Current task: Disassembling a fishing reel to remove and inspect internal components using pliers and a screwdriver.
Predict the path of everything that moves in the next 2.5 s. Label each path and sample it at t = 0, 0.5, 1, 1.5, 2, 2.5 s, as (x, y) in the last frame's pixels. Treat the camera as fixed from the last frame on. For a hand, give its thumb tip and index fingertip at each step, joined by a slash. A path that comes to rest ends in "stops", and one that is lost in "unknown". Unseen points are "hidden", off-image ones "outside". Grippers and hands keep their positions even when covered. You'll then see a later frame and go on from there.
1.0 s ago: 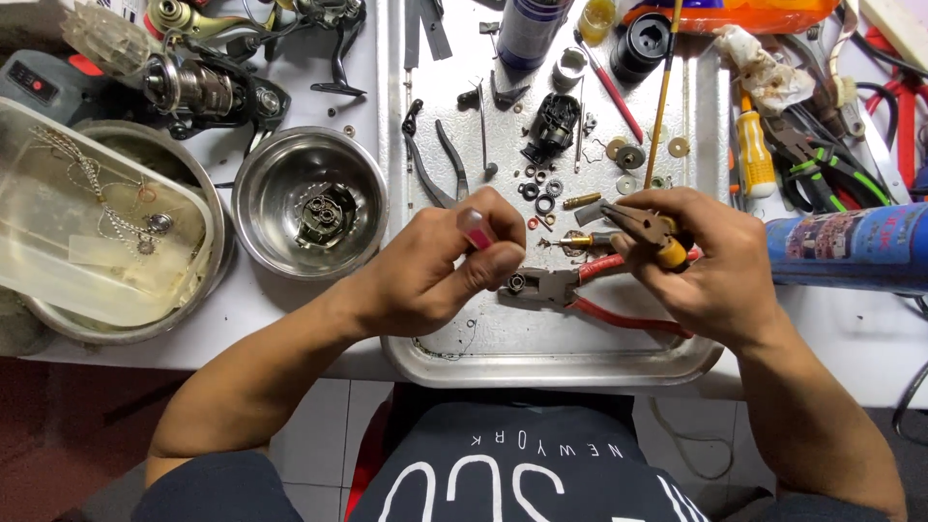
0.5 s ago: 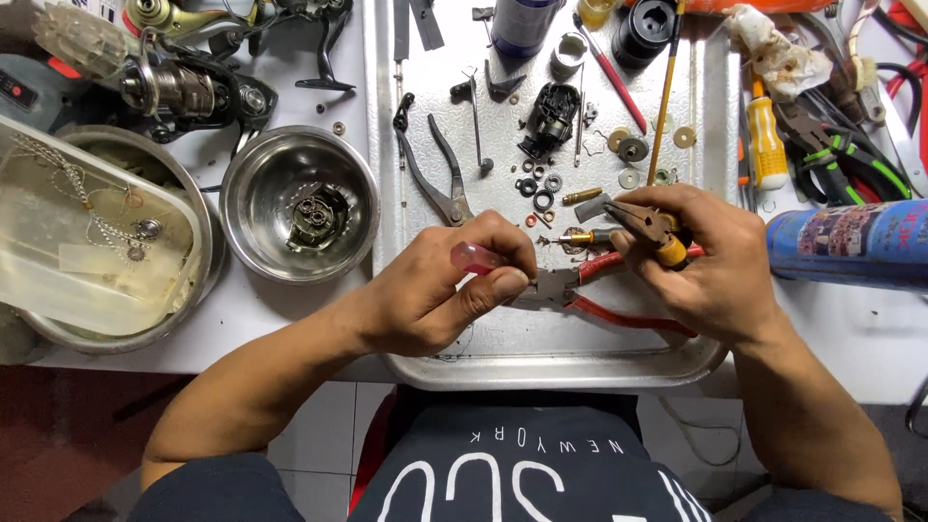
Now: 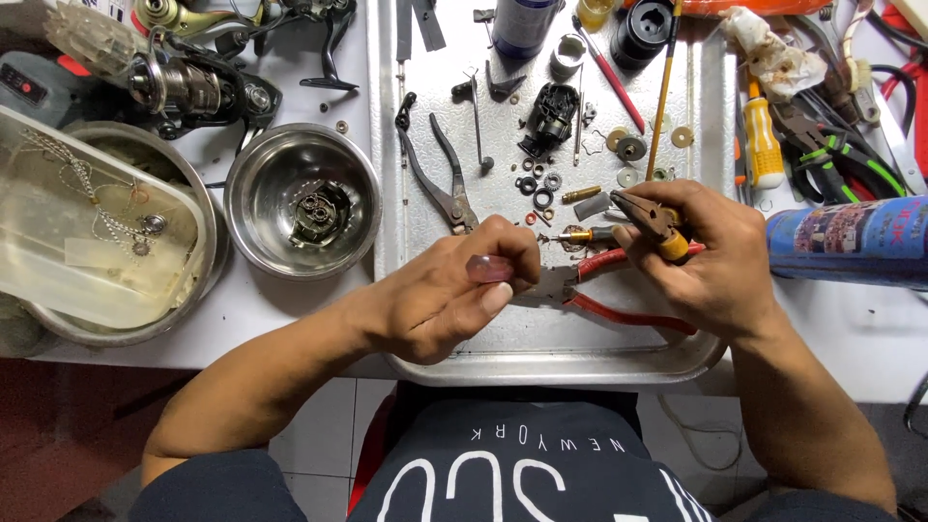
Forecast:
red translucent-handled screwdriver: (492, 270) (513, 259) (529, 263) (540, 272) (543, 274) (546, 282)
yellow-handled rusty pliers: (658, 228) (661, 228) (660, 230) (651, 277) (717, 298) (705, 313)
left hand: (502, 296)/(527, 276) (536, 290)/(536, 266) (545, 293)/(545, 269) (548, 307)/(555, 281) (546, 307)/(559, 282) (551, 317)/(561, 291)
right hand: (622, 232)/(633, 197) (623, 231)/(635, 196) (623, 234)/(632, 198) (641, 292)/(647, 221) (692, 303)/(709, 219) (673, 322)/(665, 259)

